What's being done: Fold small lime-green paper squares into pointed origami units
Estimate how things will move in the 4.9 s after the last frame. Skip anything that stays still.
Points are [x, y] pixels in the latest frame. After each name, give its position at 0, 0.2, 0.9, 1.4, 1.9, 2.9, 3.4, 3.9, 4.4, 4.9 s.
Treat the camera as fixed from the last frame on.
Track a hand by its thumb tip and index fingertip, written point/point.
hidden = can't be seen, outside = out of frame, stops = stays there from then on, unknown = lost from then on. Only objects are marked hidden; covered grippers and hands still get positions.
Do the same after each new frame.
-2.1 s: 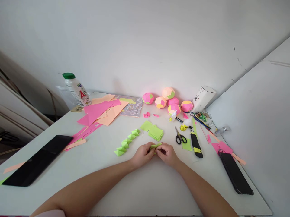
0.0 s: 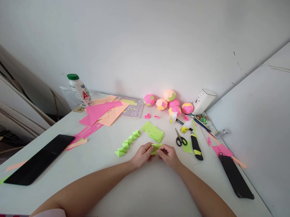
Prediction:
left hand: [155, 145]/[153, 152] [155, 145]/[153, 152] [154, 144]/[154, 150] [155, 144]/[155, 149] [155, 144]/[155, 149] [158, 150]/[156, 152] [157, 148]/[157, 148] [158, 148]/[158, 149] [159, 150]/[157, 153] [157, 152]/[156, 155]
right hand: [157, 151]/[159, 154] [157, 151]/[159, 154] [156, 155]/[156, 152] [157, 153]/[157, 151] [158, 151]/[159, 154] [159, 149]/[161, 151] [159, 148]/[162, 142] [159, 147]/[159, 150] stops

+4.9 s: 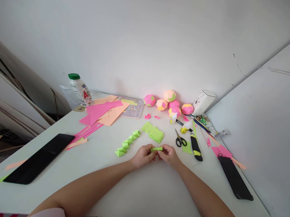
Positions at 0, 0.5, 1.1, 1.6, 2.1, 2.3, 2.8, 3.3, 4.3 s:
left hand: [157, 152]/[156, 155] [157, 151]/[155, 153] [157, 151]/[154, 153] [156, 147]/[150, 147] [156, 145]/[156, 145] [158, 147]/[158, 150] [157, 150]/[155, 148] [157, 150]/[156, 143] [153, 141]/[153, 147]
right hand: [157, 152]/[158, 152] [159, 152]/[160, 153] [159, 150]/[160, 151] [159, 150]/[162, 150] [159, 150]/[160, 146] [160, 148]/[160, 149] [158, 151]/[162, 154] [159, 148]/[160, 149] [159, 150]/[156, 149]

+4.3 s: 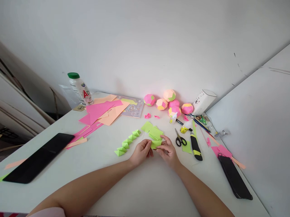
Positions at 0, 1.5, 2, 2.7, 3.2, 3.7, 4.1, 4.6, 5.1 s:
left hand: [153, 141]/[153, 146] [157, 147]/[156, 149] [156, 146]/[157, 147] [158, 147]/[157, 151] [156, 145]/[154, 153] [158, 149]/[157, 153] [158, 148]/[156, 152] [158, 150]/[156, 153] [156, 154]/[155, 155]
right hand: [159, 150]/[156, 149] [159, 148]/[161, 145] [159, 147]/[157, 148] [158, 147]/[158, 150] [159, 147]/[159, 152] [159, 147]/[160, 153] [158, 149]/[157, 150] [158, 149]/[158, 152] [158, 154]/[159, 154]

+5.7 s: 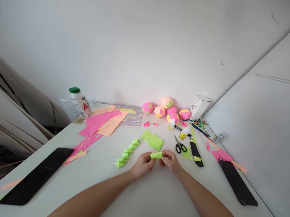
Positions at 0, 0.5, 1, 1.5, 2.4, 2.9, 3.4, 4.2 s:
small lime-green paper square: [156, 156] [159, 153] [156, 154] [158, 153] [158, 162] [157, 159] stops
left hand: [158, 159]/[154, 162] [157, 156]/[153, 160] [155, 153]/[148, 156] [155, 154]/[155, 153] [156, 164]/[161, 158] [157, 161]/[160, 154] [158, 160]/[160, 159] [157, 161]/[160, 159]
right hand: [162, 159]/[163, 160] [164, 156]/[165, 157] [162, 157]/[163, 158] [161, 158]/[159, 151] [160, 163]/[164, 164] [159, 162]/[161, 164] [159, 160]/[160, 161] [159, 158]/[158, 158]

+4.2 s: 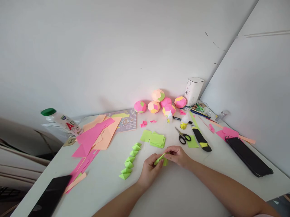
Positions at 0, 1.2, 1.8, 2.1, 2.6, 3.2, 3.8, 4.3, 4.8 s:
left hand: [163, 159]/[166, 156] [163, 157]/[161, 153] [162, 156]/[161, 156] [162, 156]/[161, 157] [160, 155]/[158, 159] [162, 157]/[161, 160] [160, 157]/[158, 160] [159, 155]/[157, 159] [157, 152]/[155, 154]

